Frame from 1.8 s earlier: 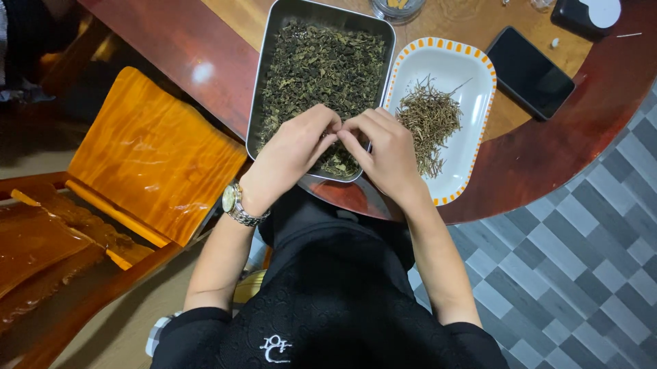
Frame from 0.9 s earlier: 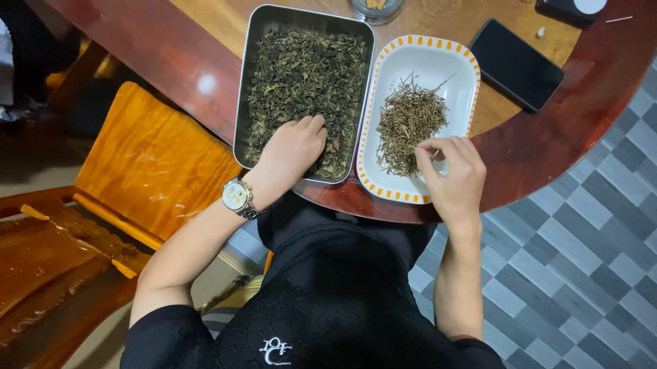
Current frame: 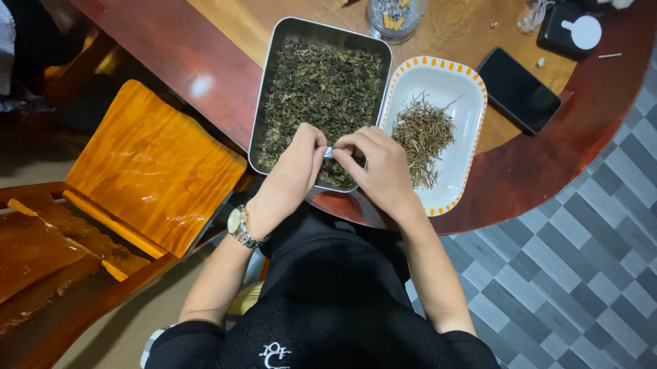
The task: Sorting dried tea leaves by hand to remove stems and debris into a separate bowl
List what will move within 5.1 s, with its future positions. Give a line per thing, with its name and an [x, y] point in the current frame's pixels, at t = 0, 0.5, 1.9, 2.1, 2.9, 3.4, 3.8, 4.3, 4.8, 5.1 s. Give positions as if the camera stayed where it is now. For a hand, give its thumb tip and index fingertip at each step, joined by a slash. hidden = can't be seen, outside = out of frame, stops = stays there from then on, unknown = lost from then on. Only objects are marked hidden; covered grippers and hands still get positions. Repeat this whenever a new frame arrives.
left hand: [324, 145]/[325, 144] [325, 155]/[327, 153] [392, 186]/[394, 153] [355, 140]/[356, 107] [320, 103]/[329, 93] [323, 77]/[334, 66] [329, 95]/[324, 98] [331, 105]/[326, 96] [326, 102]/[327, 97] [325, 147]/[325, 144]
right hand: [334, 150]/[336, 148] [331, 154]/[331, 157] [395, 140]/[394, 135] [427, 153]/[426, 152] [424, 156]/[423, 158] [423, 156]/[421, 156] [423, 156]/[421, 158] [421, 156]/[420, 157] [418, 156]/[418, 154] [356, 157]/[359, 150]

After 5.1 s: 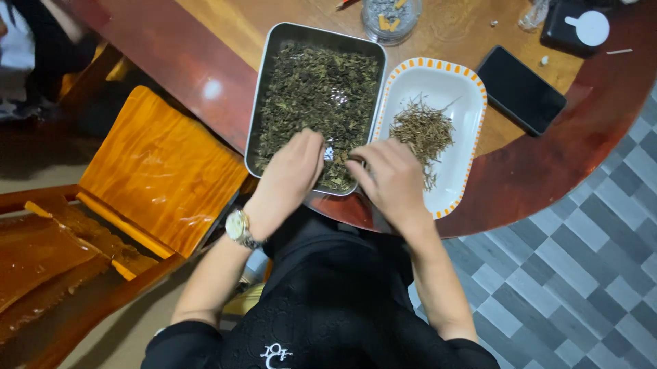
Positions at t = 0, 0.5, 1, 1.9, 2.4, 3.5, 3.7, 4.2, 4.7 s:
left hand: [319, 150]/[320, 148] [312, 159]/[303, 153] [307, 136]/[302, 129] [317, 82]/[311, 86] [342, 168]/[338, 164] [317, 78]/[333, 72] [325, 75]/[339, 65] [328, 113]/[334, 108] [322, 145]/[327, 134]
right hand: [350, 160]/[353, 153] [327, 154]/[331, 155] [407, 160]/[408, 163] [412, 163]/[414, 168] [345, 164]/[345, 164] [414, 166]/[413, 170] [414, 166]/[413, 170] [398, 166]/[400, 164] [329, 145]/[330, 145]

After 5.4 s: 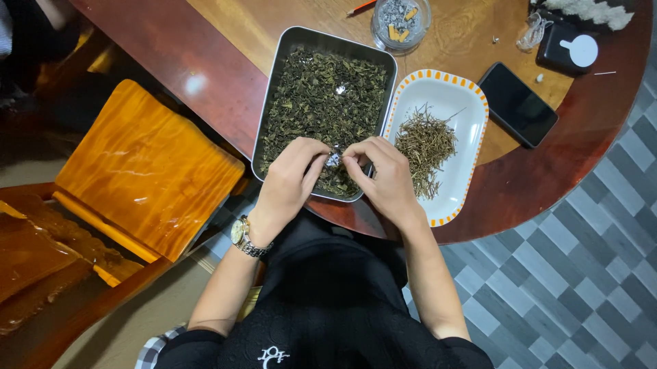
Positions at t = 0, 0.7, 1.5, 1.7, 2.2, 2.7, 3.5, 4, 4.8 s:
left hand: [327, 156]/[332, 150] [344, 155]/[340, 153] [320, 113]/[335, 101] [322, 92]/[355, 63] [332, 135]/[326, 125] [332, 131]/[331, 127] [343, 132]/[334, 129] [343, 116]/[334, 119] [334, 130]/[331, 133]
right hand: [345, 156]/[345, 159] [412, 176]/[413, 178] [426, 174]/[427, 180] [427, 175]/[427, 180] [421, 174]/[424, 179] stops

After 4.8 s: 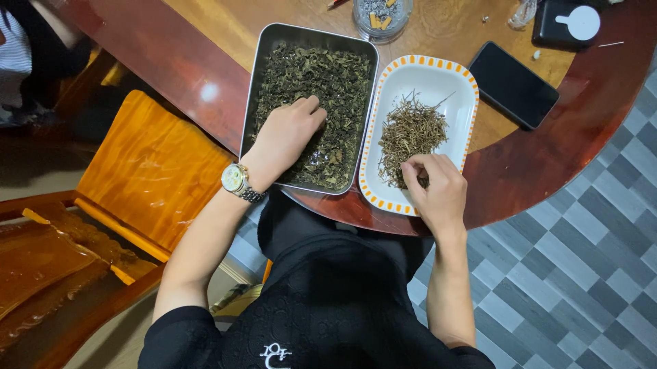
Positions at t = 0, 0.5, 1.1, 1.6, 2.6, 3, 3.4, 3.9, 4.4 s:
dried tea stem: hidden hidden [312, 160] [406, 160] hidden hidden hidden hidden hidden
left hand: [318, 122]/[315, 125] [313, 134]/[307, 135] [306, 159]/[307, 159] [297, 153]/[284, 132] [309, 106]/[307, 100] [314, 117]/[311, 116] [331, 157]/[331, 154] [326, 162]/[317, 149] [296, 162]/[286, 150]
right hand: [405, 162]/[409, 166] [380, 161]/[385, 158] [314, 163]/[313, 160] [411, 156]/[410, 161] [401, 159]/[404, 161] [398, 163]/[404, 162] [352, 164]/[355, 159] [389, 173]/[391, 172] [307, 165]/[284, 106]

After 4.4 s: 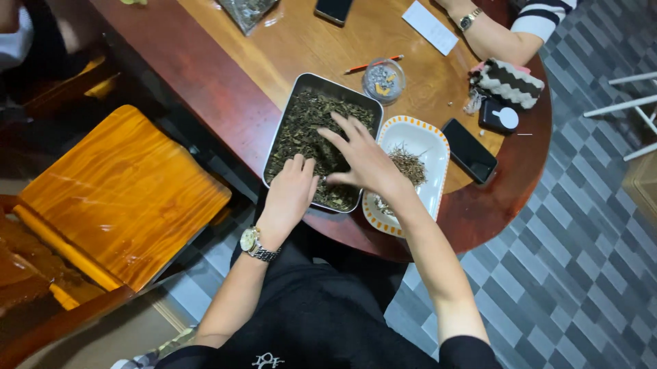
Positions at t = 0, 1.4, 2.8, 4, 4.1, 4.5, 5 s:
left hand: [318, 181]/[311, 169] [325, 183]/[318, 167] [326, 186]/[314, 178] [327, 184]/[316, 177] [327, 184]/[317, 176] [328, 186]/[318, 176] [332, 195]/[321, 176]
right hand: [330, 183]/[324, 132] [334, 134]/[337, 126] [298, 136]/[302, 134] [304, 140]/[308, 135] [308, 139]/[313, 133] [303, 142]/[309, 138] [299, 163]/[304, 150]

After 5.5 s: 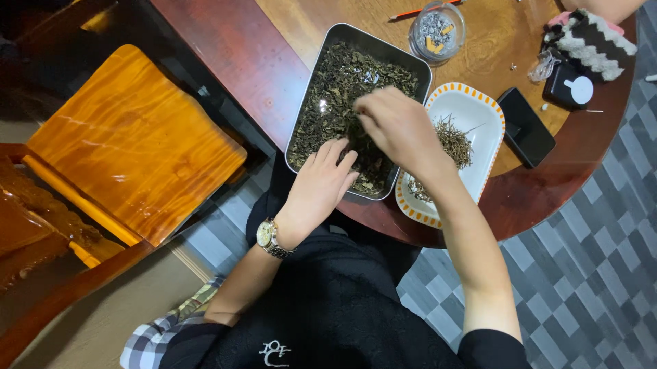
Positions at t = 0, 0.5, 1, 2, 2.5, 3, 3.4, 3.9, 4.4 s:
left hand: [355, 174]/[351, 155] [349, 144]/[341, 132] [340, 132]/[340, 128] [360, 118]/[362, 117] [363, 121]/[364, 119] [356, 98]/[357, 101] [353, 103]/[355, 100] [379, 143]/[374, 133] [368, 135]/[368, 131]
right hand: [361, 119]/[360, 112] [427, 171]/[430, 167] [459, 190]/[460, 190] [441, 188]/[440, 188] [438, 187]/[437, 188] [440, 190]/[438, 191] [440, 192]/[439, 193] stops

